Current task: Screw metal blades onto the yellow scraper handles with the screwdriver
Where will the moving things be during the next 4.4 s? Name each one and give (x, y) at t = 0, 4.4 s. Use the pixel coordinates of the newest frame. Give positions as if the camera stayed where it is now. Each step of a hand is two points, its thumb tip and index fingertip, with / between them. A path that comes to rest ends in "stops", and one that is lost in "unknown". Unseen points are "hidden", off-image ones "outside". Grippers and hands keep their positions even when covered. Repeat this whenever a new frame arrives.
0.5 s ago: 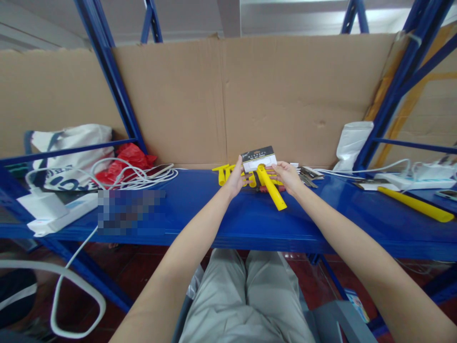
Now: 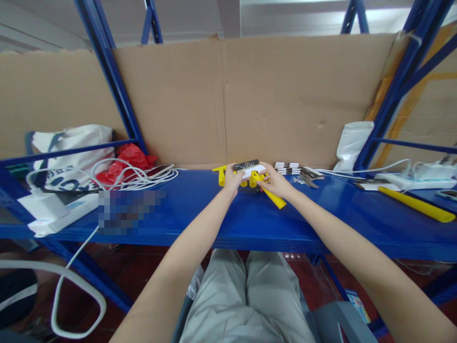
yellow scraper with black-and-white card sleeve: (264, 185) (376, 183)
left hand: (245, 172)/(240, 162) (249, 182)/(252, 176)
right hand: (258, 182)/(255, 166) (374, 184)/(371, 180)

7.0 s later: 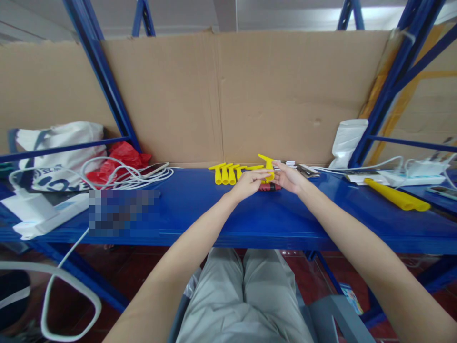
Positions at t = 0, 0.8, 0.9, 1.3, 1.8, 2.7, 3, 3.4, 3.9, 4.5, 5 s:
yellow T-shaped scraper handle: (268, 170) (277, 172) (276, 172) (267, 170) (257, 175) (250, 177) stops
left hand: (259, 179)/(275, 179) (263, 183)/(268, 174) (267, 187)/(268, 173) (260, 187)/(264, 171) (254, 181)/(256, 174) (252, 179)/(249, 179) stops
right hand: (274, 160)/(269, 164) (282, 160)/(282, 160) (280, 161)/(280, 160) (273, 162)/(273, 163) (268, 170)/(263, 168) (303, 172)/(303, 174) (301, 180)/(310, 177) (303, 182)/(308, 179) (301, 180)/(307, 178) (303, 181)/(310, 176) (304, 180)/(311, 176)

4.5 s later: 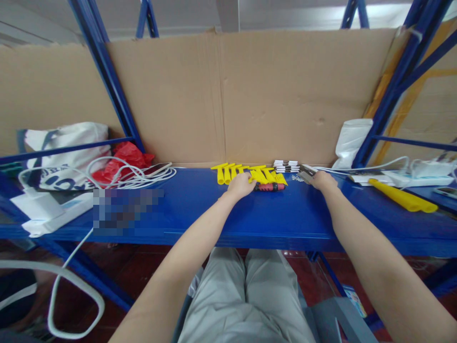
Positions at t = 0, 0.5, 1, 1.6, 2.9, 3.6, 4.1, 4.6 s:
yellow T-shaped scraper handle: (253, 176) (253, 176) (253, 176) (256, 178) (257, 182) (256, 188) (256, 188) (253, 185)
metal scraper blade: hidden hidden (307, 174) (266, 170) (267, 175) (279, 186) (278, 181) (271, 179)
left hand: (254, 180)/(252, 180) (254, 180)/(252, 180) (254, 181)/(252, 181) (258, 182)/(256, 179) (260, 182)/(265, 175) (268, 188)/(276, 181) (268, 186)/(274, 178) (263, 182)/(267, 176)
right hand: (306, 181)/(313, 177) (307, 181)/(314, 176) (311, 177)/(313, 176) (273, 174)/(273, 170) (268, 179)/(270, 181) (269, 176)/(272, 177) (272, 174)/(273, 176) (286, 180)/(287, 183)

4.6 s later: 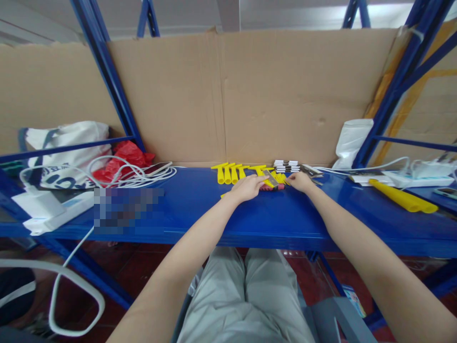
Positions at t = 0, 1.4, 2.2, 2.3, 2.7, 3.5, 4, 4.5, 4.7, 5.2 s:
small yellow clamp plate: (283, 178) (284, 171) (272, 179) stops
right hand: (287, 180)/(287, 183) (286, 170)/(286, 168) (266, 173)/(270, 176) (265, 173)/(270, 177) (266, 174)/(270, 178) (267, 173)/(268, 177) (265, 173)/(268, 177) (268, 175)/(272, 178) (270, 176)/(271, 178) (297, 169)/(289, 167)

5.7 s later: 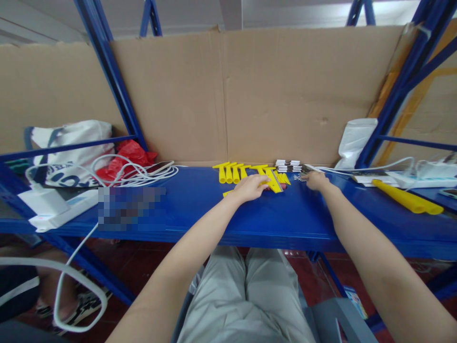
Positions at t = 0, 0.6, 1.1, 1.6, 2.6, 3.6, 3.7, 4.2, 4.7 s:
left hand: (266, 185)/(270, 181) (267, 185)/(270, 182) (269, 186)/(270, 183) (269, 188)/(271, 186) (269, 188)/(272, 185) (265, 185)/(267, 170) stops

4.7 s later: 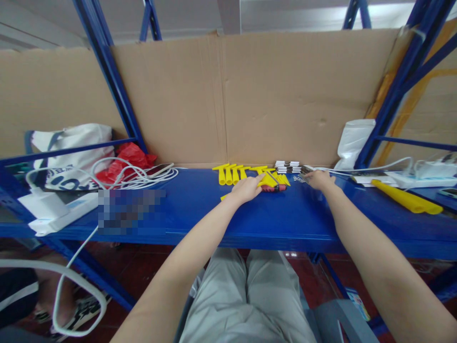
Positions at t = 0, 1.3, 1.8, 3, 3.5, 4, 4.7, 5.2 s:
yellow T-shaped scraper handle: (253, 185) (248, 181) (248, 190) (247, 191) (247, 188) (246, 187) (241, 187) (240, 188)
metal scraper blade: (273, 177) (263, 159) (259, 163) (259, 165) (260, 162) (255, 163) hidden hidden
small yellow clamp plate: (269, 179) (259, 163) (259, 168) (259, 171) (259, 166) (255, 166) (243, 168) (242, 170)
red and black screwdriver: (268, 189) (268, 189) (268, 189) (268, 189) (268, 189) (268, 189) (271, 181) (287, 164)
left hand: (259, 186)/(263, 173) (257, 173)/(262, 168) (259, 179)/(258, 178) (260, 181)/(259, 180) (263, 177)/(259, 176) (257, 177)/(255, 176) (250, 176)/(247, 175) (249, 178)/(247, 176)
right hand: (307, 179)/(302, 177) (298, 178)/(294, 180) (274, 170)/(274, 172) (267, 174)/(268, 174) (266, 170)/(265, 167) (266, 179)/(268, 174) (276, 178)/(282, 179) (297, 149)/(301, 155)

